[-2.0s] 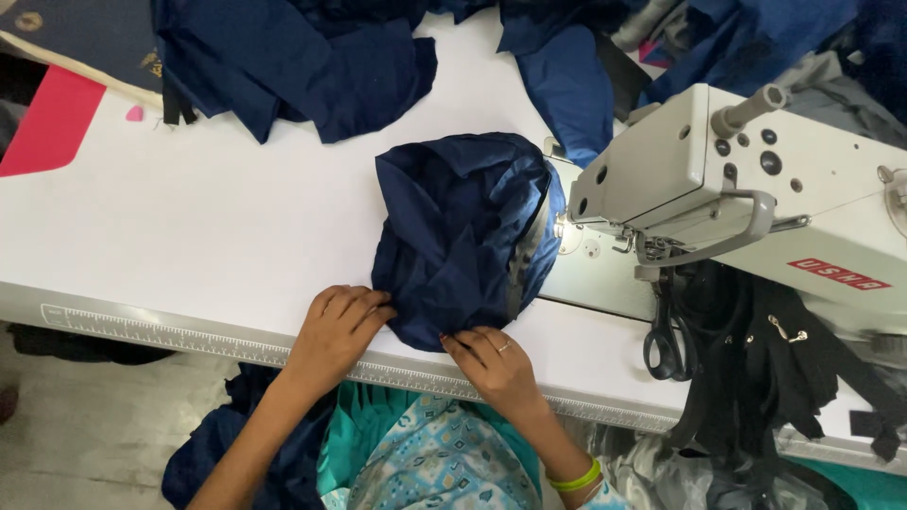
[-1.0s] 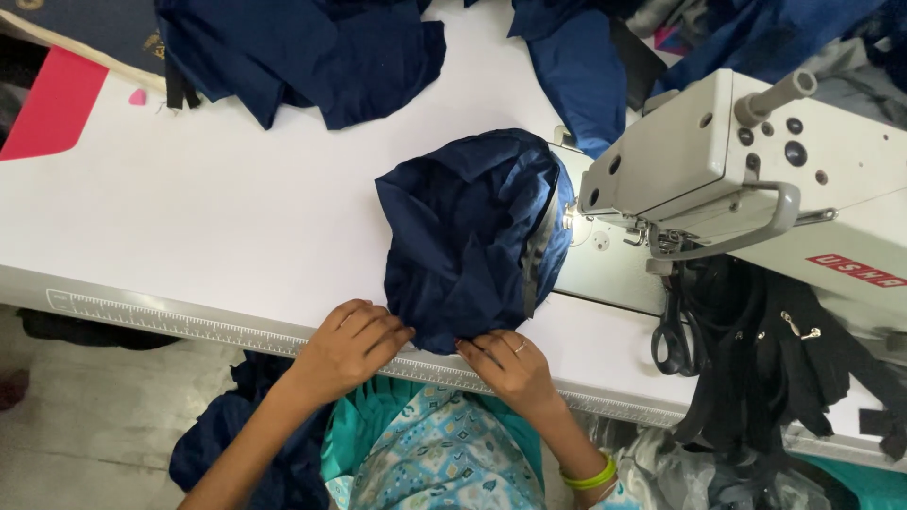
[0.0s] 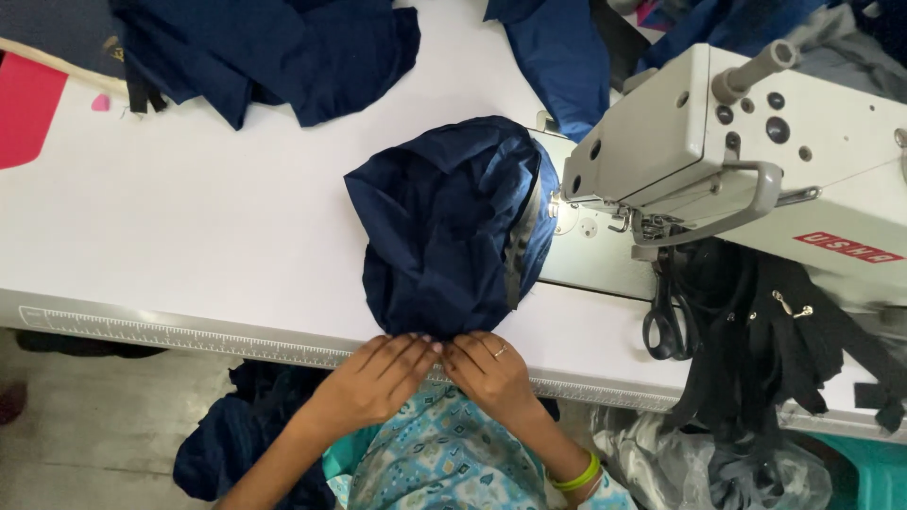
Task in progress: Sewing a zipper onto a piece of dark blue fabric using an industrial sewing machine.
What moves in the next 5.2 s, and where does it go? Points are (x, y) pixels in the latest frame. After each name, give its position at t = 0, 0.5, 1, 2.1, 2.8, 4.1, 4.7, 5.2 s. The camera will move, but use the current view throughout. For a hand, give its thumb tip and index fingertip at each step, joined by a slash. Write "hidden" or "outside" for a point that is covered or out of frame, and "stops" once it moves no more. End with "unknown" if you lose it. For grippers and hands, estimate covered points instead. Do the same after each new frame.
dark blue fabric piece with black zipper: (452, 225) (451, 227) (451, 226) (450, 224) (452, 221) (449, 198) (444, 196) (451, 199)
left hand: (413, 372)/(432, 340) (411, 366)/(434, 335) (416, 364)/(436, 334) (436, 362)/(465, 332) (436, 361)/(466, 331) (472, 338)/(489, 305) stops
right hand: (448, 357)/(450, 345) (480, 346)/(468, 328) (475, 347)/(470, 333) (553, 297)/(539, 273) (568, 279)/(550, 260) (491, 249)/(492, 223) (467, 240)/(457, 219) (559, 271)/(540, 252)

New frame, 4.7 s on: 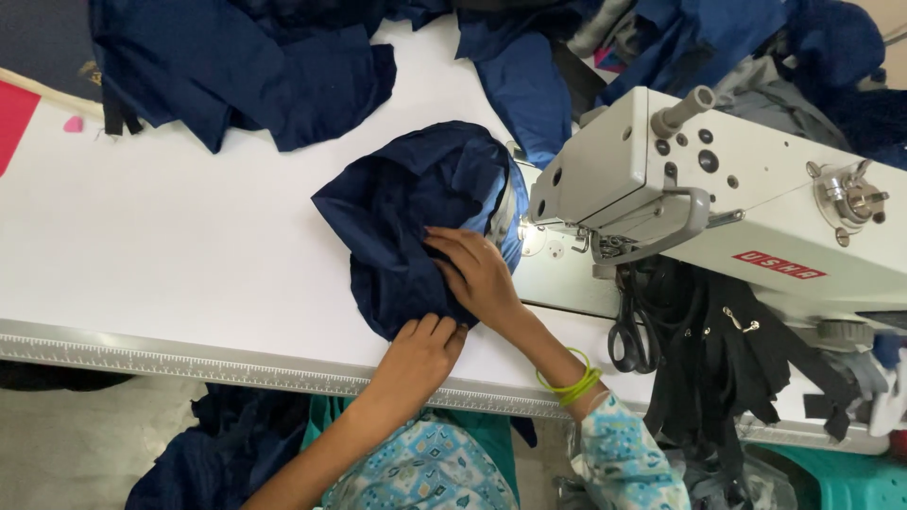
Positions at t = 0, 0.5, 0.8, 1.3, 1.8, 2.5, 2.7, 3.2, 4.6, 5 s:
dark blue fabric piece with black zipper: (418, 221) (425, 224) (424, 226) (424, 226) (426, 213) (425, 213) (422, 211) (422, 212) (428, 192) (432, 188)
left hand: (446, 354)/(461, 324) (447, 355)/(462, 323) (445, 357)/(461, 323) (449, 356)/(466, 323) (464, 335)/(478, 306) (468, 333)/(481, 305) (465, 336)/(474, 318) (466, 332)/(481, 299) (498, 296)/(500, 284) (507, 289)/(507, 277)
right hand: (439, 262)/(430, 242) (526, 292)/(508, 274) (526, 288)/(507, 268) (528, 288)/(514, 270) (537, 274)/(520, 254) (501, 254)/(502, 246) (473, 268)/(472, 257) (527, 286)/(508, 267) (532, 275)/(515, 261) (530, 269)/(519, 254)

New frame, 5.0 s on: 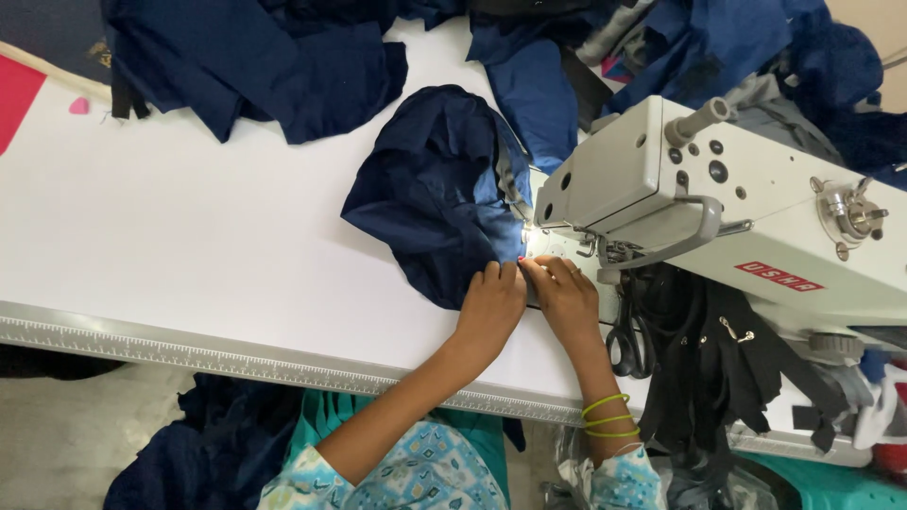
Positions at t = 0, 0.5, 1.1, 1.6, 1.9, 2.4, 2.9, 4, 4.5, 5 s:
dark blue fabric piece with black zipper: (439, 191) (437, 173) (448, 174) stops
left hand: (510, 295)/(510, 283) (513, 275)/(516, 267) (464, 287)/(469, 279) (468, 290)/(480, 283) (476, 293)/(479, 288) (487, 290)/(492, 284) (504, 279)/(503, 278) (506, 269)/(512, 265) (508, 268)/(508, 261) (512, 267)/(514, 257)

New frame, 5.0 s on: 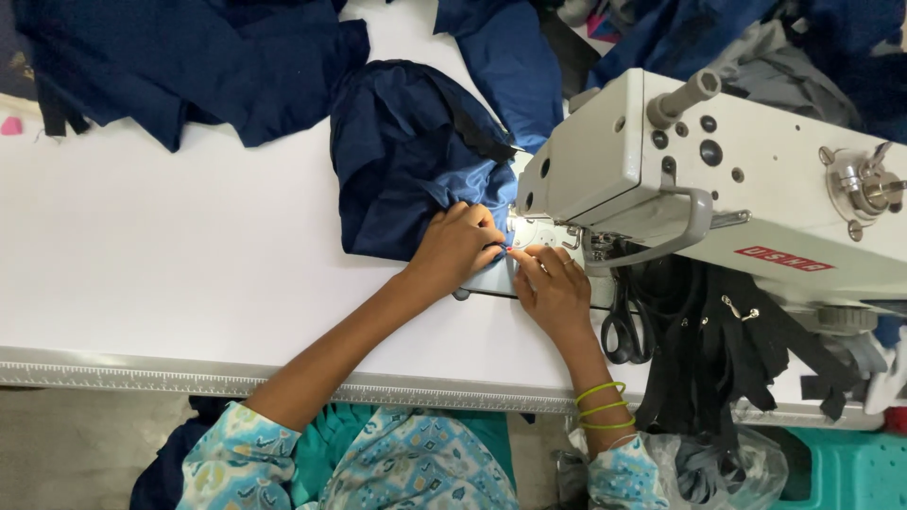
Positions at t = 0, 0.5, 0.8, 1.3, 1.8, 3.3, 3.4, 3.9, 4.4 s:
dark blue fabric piece with black zipper: (419, 157) (415, 160) (406, 176) (415, 183) (382, 208) (356, 205) (359, 208) (359, 216) (357, 226)
left hand: (499, 255)/(501, 244) (504, 244)/(501, 231) (506, 239)/(499, 227) (429, 179)/(413, 134) (228, 233)/(194, 199) (488, 265)/(492, 253) (490, 266)/(493, 255) (493, 263)/(494, 255) (493, 259)/(494, 251)
right hand: (521, 269)/(513, 253) (524, 265)/(517, 242) (525, 262)/(519, 236) (527, 259)/(523, 237) (486, 292)/(502, 256) (428, 341)/(443, 305) (429, 341)/(442, 306) (442, 332)/(453, 307) (451, 327)/(460, 308)

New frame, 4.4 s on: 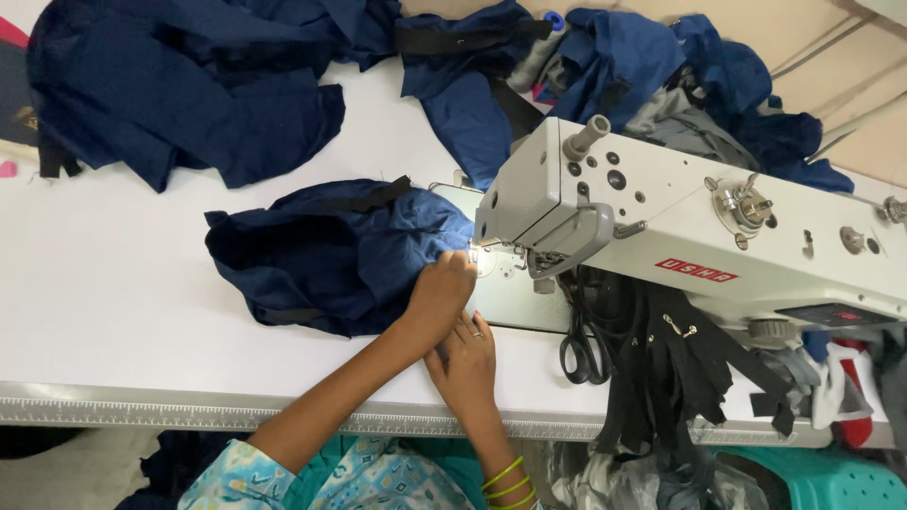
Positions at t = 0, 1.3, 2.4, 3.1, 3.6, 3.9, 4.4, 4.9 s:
dark blue fabric piece with black zipper: (342, 256) (350, 260) (367, 265) (371, 265) (379, 253) (371, 251) (370, 240) (374, 236)
left hand: (464, 284)/(465, 278) (459, 290)/(461, 287) (465, 299)/(464, 296) (469, 284)/(467, 281) (311, 237)/(311, 207) (332, 350)/(341, 319) (304, 309)/(302, 294) (277, 297)/(281, 280)
right hand: (427, 345)/(434, 327) (420, 351)/(434, 318) (424, 353)/(434, 330) (425, 348)/(440, 321) (411, 349)/(411, 320) (373, 373)/(376, 338) (368, 329)/(358, 307) (343, 321)/(348, 309)

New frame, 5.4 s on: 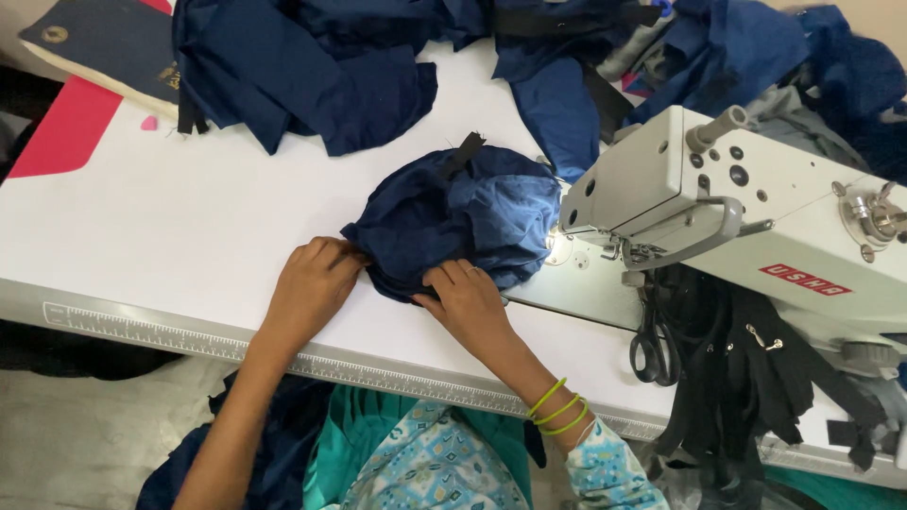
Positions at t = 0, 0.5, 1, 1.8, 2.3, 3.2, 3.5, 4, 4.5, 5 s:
dark blue fabric piece with black zipper: (458, 221) (456, 221) (450, 220) (450, 224) (452, 221) (447, 221) (450, 222) (453, 220) (455, 250) (457, 248)
left hand: (355, 272)/(363, 259) (350, 272)/(360, 257) (339, 272)/(349, 261) (341, 275)/(345, 263) (362, 302)/(382, 279) (361, 300)/(378, 278) (362, 300)/(379, 279) (413, 321)/(427, 296) (434, 358)/(447, 338) (433, 354)/(450, 337)
right hand: (418, 300)/(430, 287) (443, 299)/(424, 283) (409, 299)/(394, 279) (389, 305)/(381, 289) (414, 300)/(412, 289) (441, 310)/(424, 293) (435, 317)/(423, 299) (440, 316)/(436, 307) (557, 303)/(537, 277) (559, 299)/(545, 279)

